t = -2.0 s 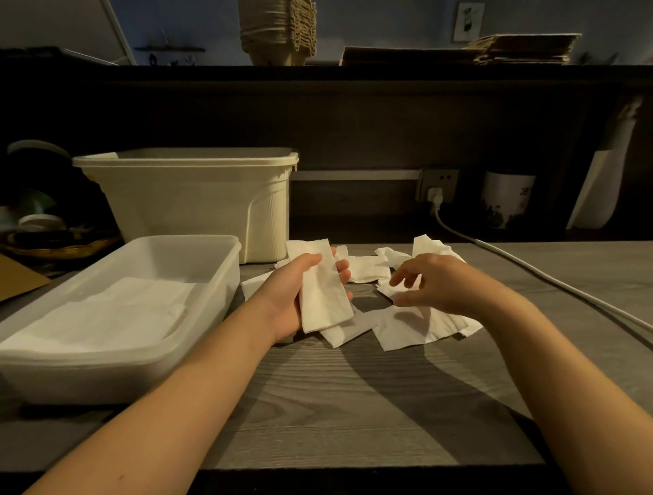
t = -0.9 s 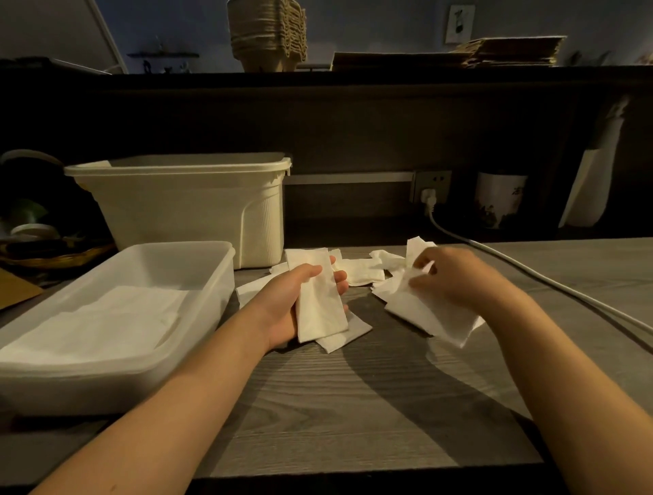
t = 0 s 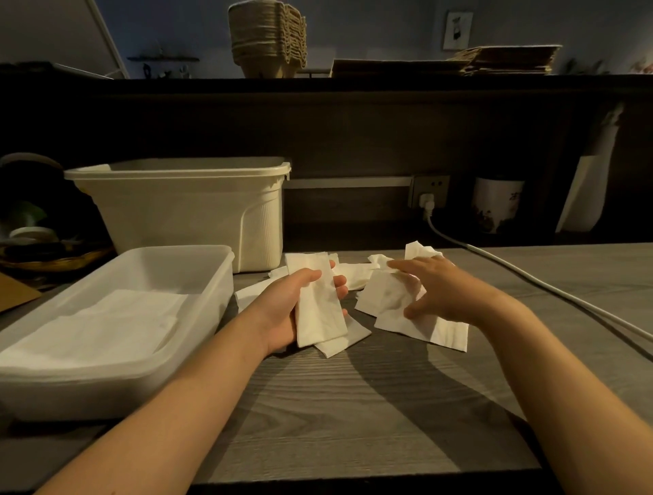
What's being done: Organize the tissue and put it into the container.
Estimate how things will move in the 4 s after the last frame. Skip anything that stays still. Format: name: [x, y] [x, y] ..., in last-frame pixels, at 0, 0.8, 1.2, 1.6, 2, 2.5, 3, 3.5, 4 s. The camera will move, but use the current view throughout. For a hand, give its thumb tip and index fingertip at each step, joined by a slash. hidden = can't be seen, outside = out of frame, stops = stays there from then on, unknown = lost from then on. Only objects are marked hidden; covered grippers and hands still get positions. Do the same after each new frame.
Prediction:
stack of white folded tissues: [318, 299] [323, 302] [322, 301] [334, 298] [339, 302] [327, 274] [341, 257] [348, 290] [351, 287]
white folded tissue: [388, 293] [364, 272] [349, 295] [354, 298] [351, 309] hidden hidden hidden hidden
left hand: [326, 272]/[339, 263] [325, 254]/[344, 266] [302, 241]/[343, 256] [336, 261]/[344, 262] [352, 274]/[356, 264] [326, 239]/[345, 239] [330, 253]/[322, 237] [344, 278]/[330, 242] [344, 286]/[346, 241]
right hand: [399, 307]/[384, 253] [365, 259]/[368, 222] [345, 273]/[357, 243] [347, 266]/[361, 245] [338, 270]/[355, 250] [333, 284]/[325, 272] [349, 280]/[354, 254] [359, 299]/[358, 278] [361, 285]/[358, 256]

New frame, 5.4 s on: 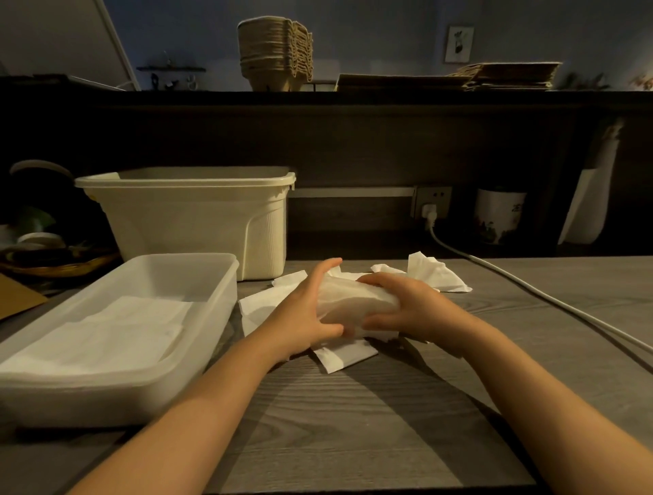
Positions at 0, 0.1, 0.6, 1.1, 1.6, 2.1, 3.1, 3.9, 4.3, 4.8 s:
stack of white folded tissues: [355, 305] [355, 305] [347, 274] [345, 283] [352, 293] [353, 289] [364, 278] [357, 300] [352, 304] [360, 296]
left hand: [348, 325]/[347, 252] [347, 315]/[344, 249] [352, 293]/[350, 272] [335, 265]/[335, 250] [351, 273]/[343, 247] [341, 278]/[342, 248] [356, 294]/[343, 257] [345, 299]/[336, 261] [331, 292]/[324, 239] [332, 283]/[317, 263]
right hand: [358, 318]/[351, 276] [359, 315]/[352, 279] [361, 280]/[362, 257] [347, 306]/[345, 282] [339, 308]/[340, 271] [346, 288]/[338, 265] [365, 275]/[360, 259] [361, 304]/[358, 249] [351, 307]/[341, 262] [370, 286]/[367, 271]

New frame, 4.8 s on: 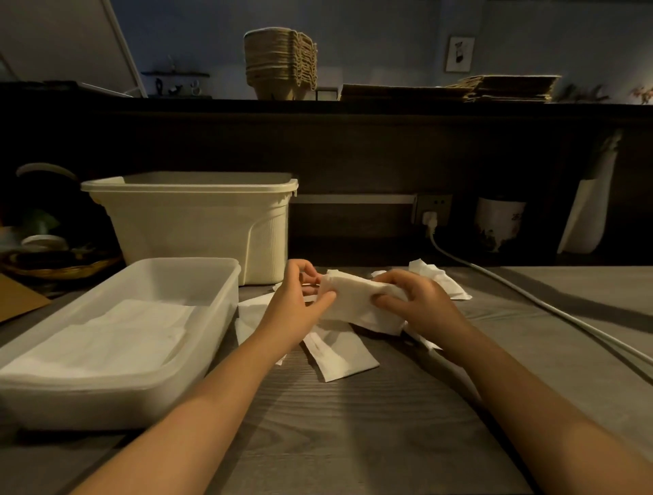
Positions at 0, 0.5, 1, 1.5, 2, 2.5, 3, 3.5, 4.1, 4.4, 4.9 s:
stack of white folded tissues: [360, 302] [357, 308] [356, 307] [356, 309] [356, 308] [356, 310] [361, 314] [357, 312] [354, 319] [356, 317] [356, 313]
left hand: [333, 289]/[319, 269] [333, 289]/[320, 286] [333, 288]/[316, 285] [337, 291]/[324, 291] [333, 290]/[321, 283] [330, 285]/[325, 283] [330, 289]/[322, 268] [340, 297]/[337, 275] [329, 304]/[340, 286] [324, 307]/[338, 288] [332, 318]/[335, 277]
right hand: [371, 292]/[368, 278] [365, 295]/[362, 283] [363, 298]/[361, 281] [363, 296]/[361, 280] [363, 296]/[361, 281] [363, 298]/[362, 280] [363, 299]/[359, 285] [361, 315]/[357, 285] [357, 313]/[360, 292] [360, 328]/[357, 301] [372, 330]/[367, 297]

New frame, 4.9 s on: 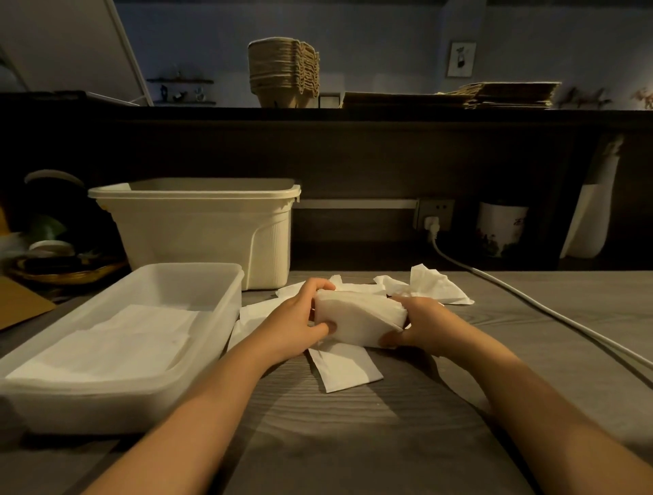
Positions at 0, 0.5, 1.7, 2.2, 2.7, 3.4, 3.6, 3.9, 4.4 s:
stack of white folded tissues: [359, 318] [360, 317] [356, 318] [354, 309] [341, 288] [346, 301] [349, 304] stops
left hand: [335, 323]/[338, 283] [349, 323]/[343, 274] [340, 318]/[341, 297] [350, 306]/[331, 273] [335, 270]/[346, 277] [347, 267]/[342, 260] [341, 267]/[337, 255] [344, 271]/[339, 256] [339, 276]/[338, 266]
right hand: [375, 336]/[370, 303] [368, 328]/[364, 292] [377, 324]/[374, 298] [371, 320]/[370, 298] [348, 314]/[349, 293] [340, 297]/[334, 280] [342, 301]/[341, 275] [335, 304]/[343, 277] [342, 306]/[345, 280]

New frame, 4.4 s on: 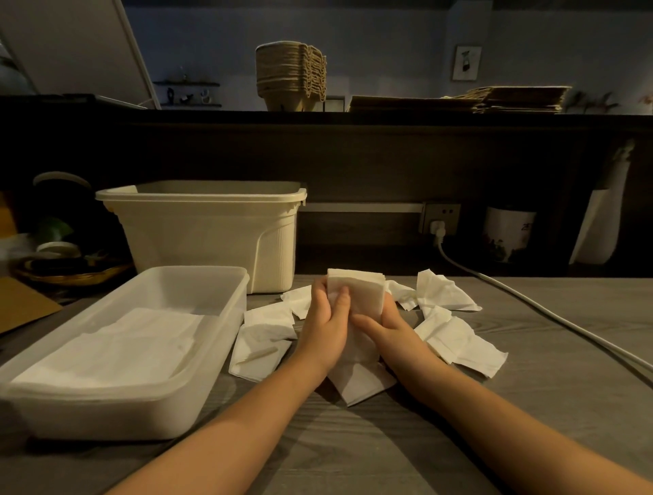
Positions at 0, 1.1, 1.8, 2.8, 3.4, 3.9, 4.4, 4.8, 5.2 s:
stack of white folded tissues: [356, 310] [357, 303] [183, 263] [172, 326] [154, 332] [144, 328] [149, 333] [150, 319] [150, 319]
left hand: [345, 281]/[344, 271] [345, 264]/[333, 251] [162, 237]/[158, 225] [182, 302]/[189, 311] [173, 313]/[179, 317] [166, 309]/[177, 320] [178, 309]/[185, 319] [177, 285]/[192, 276] [323, 259]/[334, 254]
right hand: [348, 311]/[351, 285] [358, 296]/[345, 287] [201, 261]/[214, 263] [178, 316]/[179, 295] [143, 337]/[157, 310] [149, 328]/[151, 316] [157, 324]/[153, 319] [160, 286]/[167, 282] [320, 265]/[323, 261]

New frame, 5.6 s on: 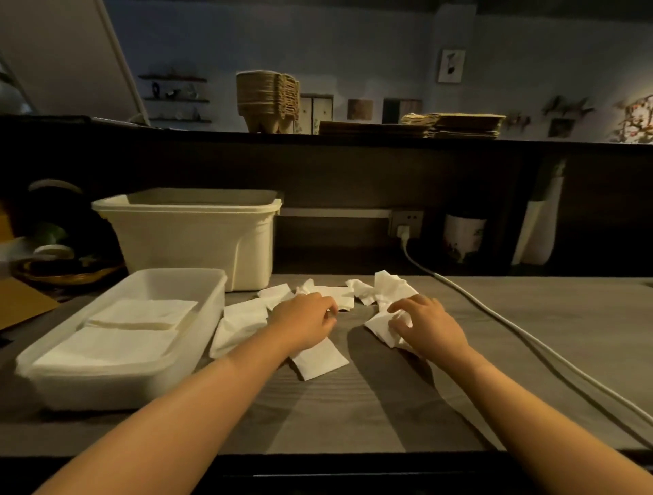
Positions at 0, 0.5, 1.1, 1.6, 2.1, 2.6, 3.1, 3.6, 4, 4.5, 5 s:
creased white tissue: [335, 297] [357, 299] [336, 293] [340, 299] [319, 307] [334, 295] [331, 294] [341, 309] [342, 294] [360, 307] [355, 312]
white folded tissue: [388, 329] [388, 329] [388, 329] [388, 329] [374, 342] [382, 344] [358, 312] [378, 294] [362, 311] [363, 309] [354, 313]
left hand: [336, 312]/[340, 306] [341, 282]/[349, 285] [329, 288]/[321, 267] [334, 283]/[334, 279] [311, 283]/[312, 275] [336, 304]/[338, 270] [343, 298]/[340, 280] [341, 301]/[350, 285] [345, 307]/[353, 272] [349, 298]/[350, 264] [363, 315]/[373, 291]
right hand: [390, 316]/[387, 304] [364, 291]/[364, 286] [347, 298]/[348, 293] [343, 301]/[343, 294] [371, 324]/[383, 320] [377, 329]/[373, 320] [363, 292]/[354, 276] [387, 275]/[382, 271] [365, 284]/[361, 284] [371, 280]/[372, 275] [364, 285]/[368, 269]

